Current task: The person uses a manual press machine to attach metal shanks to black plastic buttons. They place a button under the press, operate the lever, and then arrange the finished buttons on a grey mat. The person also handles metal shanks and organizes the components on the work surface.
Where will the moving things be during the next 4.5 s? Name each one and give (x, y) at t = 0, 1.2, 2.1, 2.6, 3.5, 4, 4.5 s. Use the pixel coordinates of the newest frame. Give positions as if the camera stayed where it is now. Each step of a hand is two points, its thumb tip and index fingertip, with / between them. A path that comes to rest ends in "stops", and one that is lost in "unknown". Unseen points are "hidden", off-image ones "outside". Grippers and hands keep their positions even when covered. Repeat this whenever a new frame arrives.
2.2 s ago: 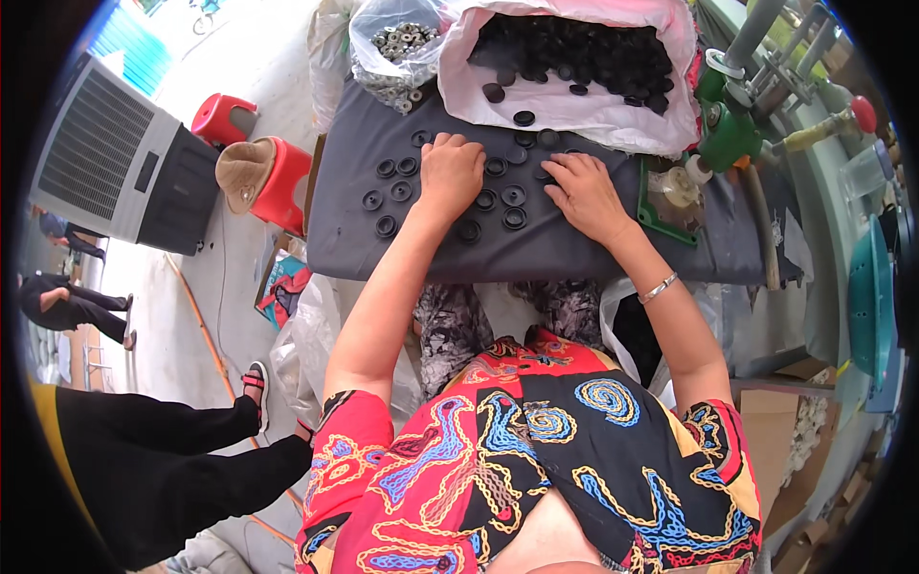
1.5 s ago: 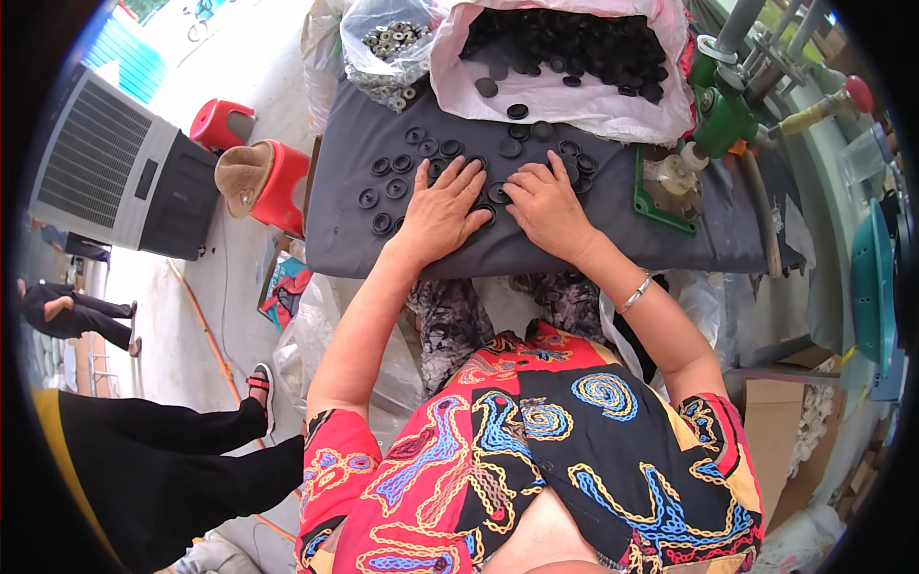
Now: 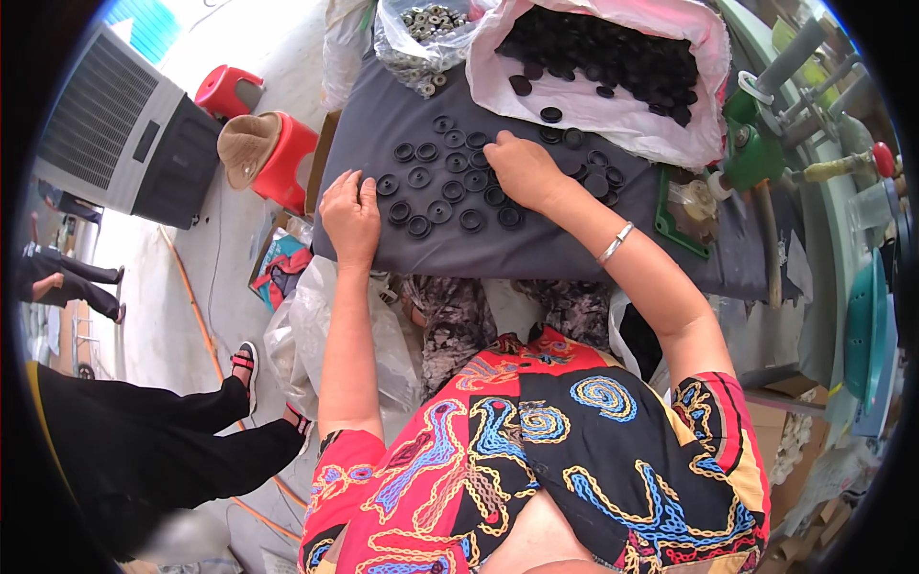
black plastic button: (550, 115) (535, 128) (555, 136) hidden hidden (528, 151) (528, 151)
right hand: (502, 164)/(500, 160) (530, 136)/(527, 129) (548, 139)/(550, 132) (597, 163)/(590, 145) (560, 158)/(559, 147) (565, 145)/(568, 137) (586, 162)/(587, 151)

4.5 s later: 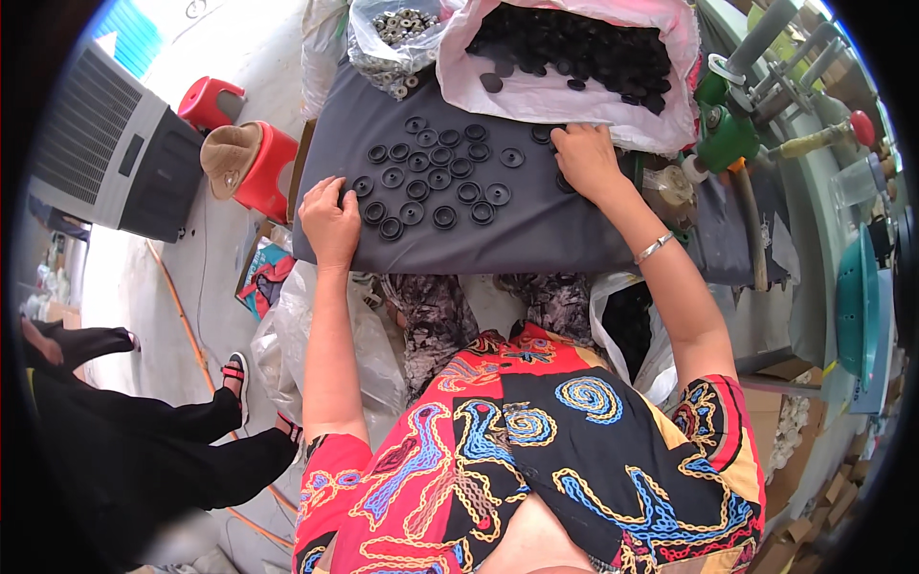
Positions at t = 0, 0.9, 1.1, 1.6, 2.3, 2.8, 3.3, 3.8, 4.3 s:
black plastic button: (543, 133) (533, 179) (531, 190) stops
black plastic button: hidden hidden hidden hidden hidden (559, 188) (561, 185) (557, 187) (538, 220)
black plastic button: hidden hidden hidden hidden hidden hidden (581, 176) (571, 182) (561, 189)
left hand: (348, 193)/(341, 181) (344, 198)/(340, 190) (364, 188)/(357, 179) (362, 191)/(352, 181) (347, 198)/(342, 189) (343, 192)/(339, 179) (543, 278)/(554, 247) (540, 280)/(556, 258) (536, 282)/(555, 260)
right hand: (560, 156)/(561, 145) (538, 140)/(528, 130) (557, 145)/(551, 131) (552, 147)/(546, 132) (541, 159)/(537, 147) (553, 182)/(553, 170) (568, 268)/(570, 251) (561, 200)/(557, 176) (541, 215)/(539, 202)

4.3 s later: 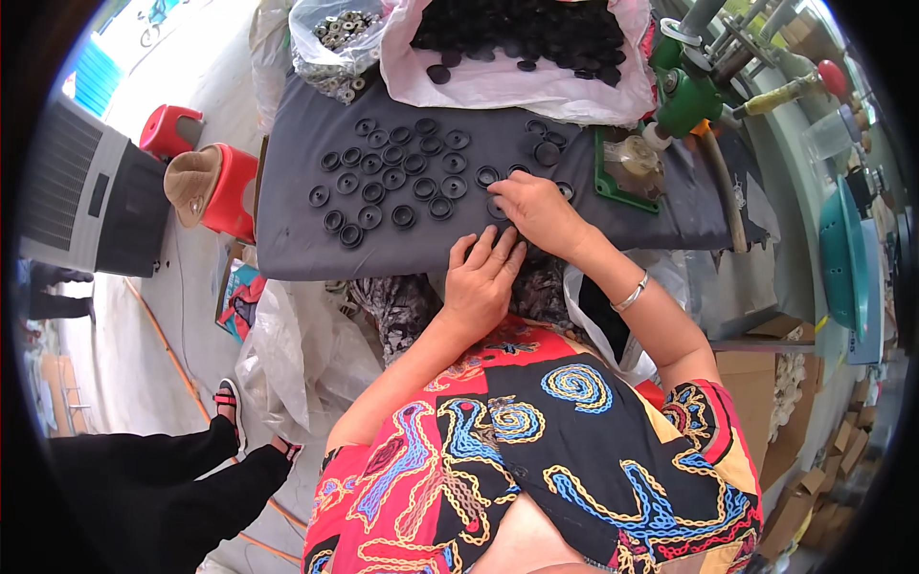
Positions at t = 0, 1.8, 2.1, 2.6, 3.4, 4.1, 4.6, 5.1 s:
right hand: (502, 201)/(497, 187) (539, 131)/(538, 125) (539, 177)/(534, 153) (539, 171)/(540, 156) (542, 141)/(541, 132) (518, 135)/(520, 129) (524, 139)/(527, 138) (550, 151)/(551, 141)

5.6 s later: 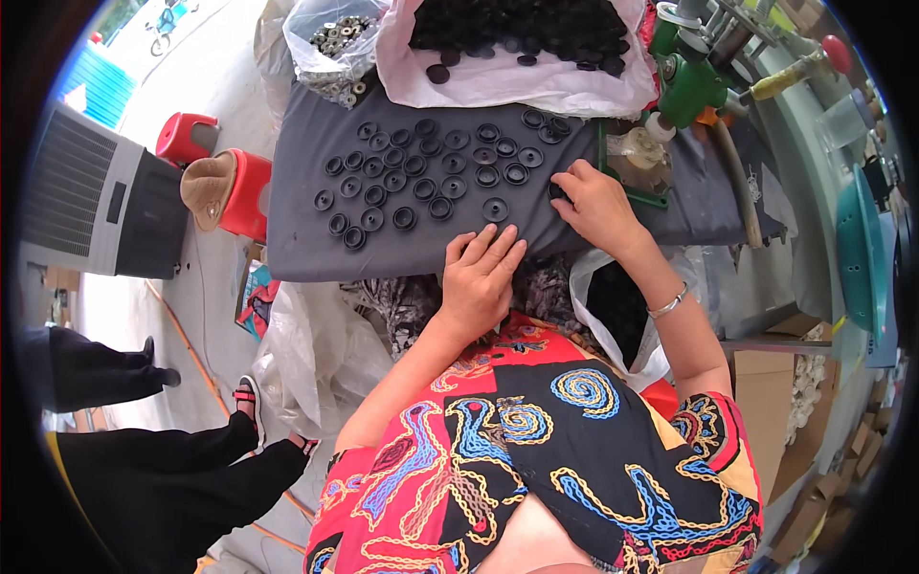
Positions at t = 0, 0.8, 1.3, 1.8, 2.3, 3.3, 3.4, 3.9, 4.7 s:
left hand: (502, 271)/(521, 243) (501, 276)/(521, 248) (484, 265)/(504, 242) (496, 273)/(518, 248) (494, 287)/(509, 263) (519, 275)/(524, 252) stops
right hand: (556, 205)/(557, 184) (555, 140)/(554, 135) (540, 135)/(543, 127) (549, 188)/(551, 167) (520, 140)/(514, 122) (504, 149)/(504, 118) (504, 150)/(503, 119) (509, 156)/(502, 121) (511, 145)/(506, 117)

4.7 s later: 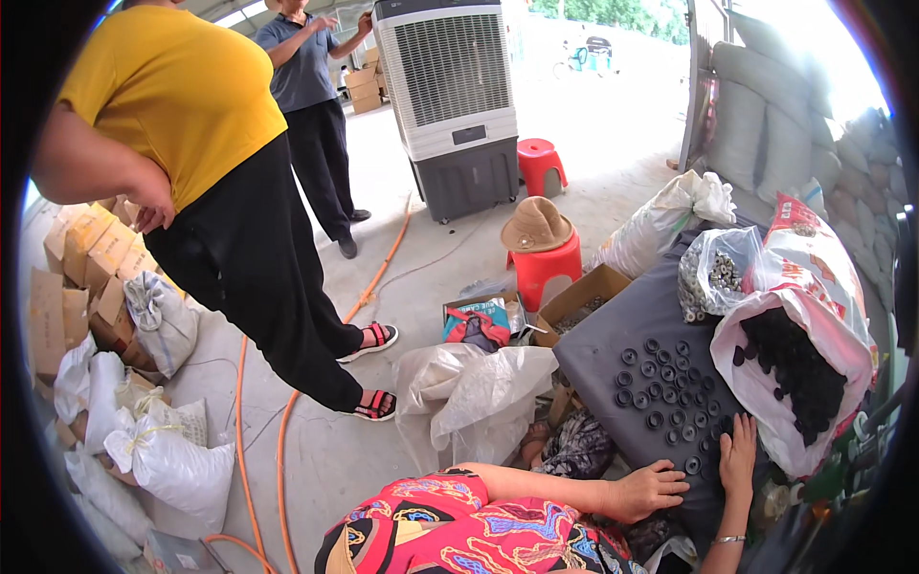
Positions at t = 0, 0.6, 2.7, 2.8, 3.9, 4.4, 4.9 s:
left hand: (655, 509)/(677, 498) (658, 482)/(673, 475) (770, 155)/outside (701, 202)/(680, 42) (611, 338)/(600, 320) (610, 338)/(601, 320) (597, 335)/(591, 321)

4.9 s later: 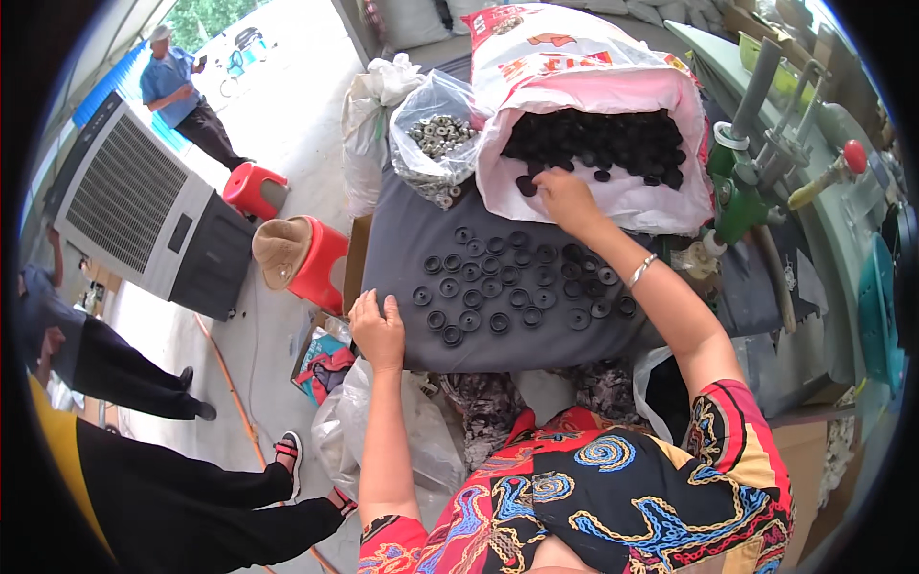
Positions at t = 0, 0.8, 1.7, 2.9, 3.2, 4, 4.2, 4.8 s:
black plastic button: (527, 185) (545, 181) (462, 208) hidden hidden hidden hidden hidden
left hand: (391, 299)/(376, 293) (404, 293)/(393, 291) (395, 306)/(382, 296) (407, 300)/(392, 290) (406, 300)/(391, 289) (406, 297)/(392, 288) (321, 228)/(302, 216) (344, 173)/(331, 163)
right hand: (540, 195)/(539, 191) (546, 188)/(538, 171) (476, 219)/(469, 217) (551, 189)/(543, 174) (558, 193)/(556, 185) (565, 194)/(562, 192) stops

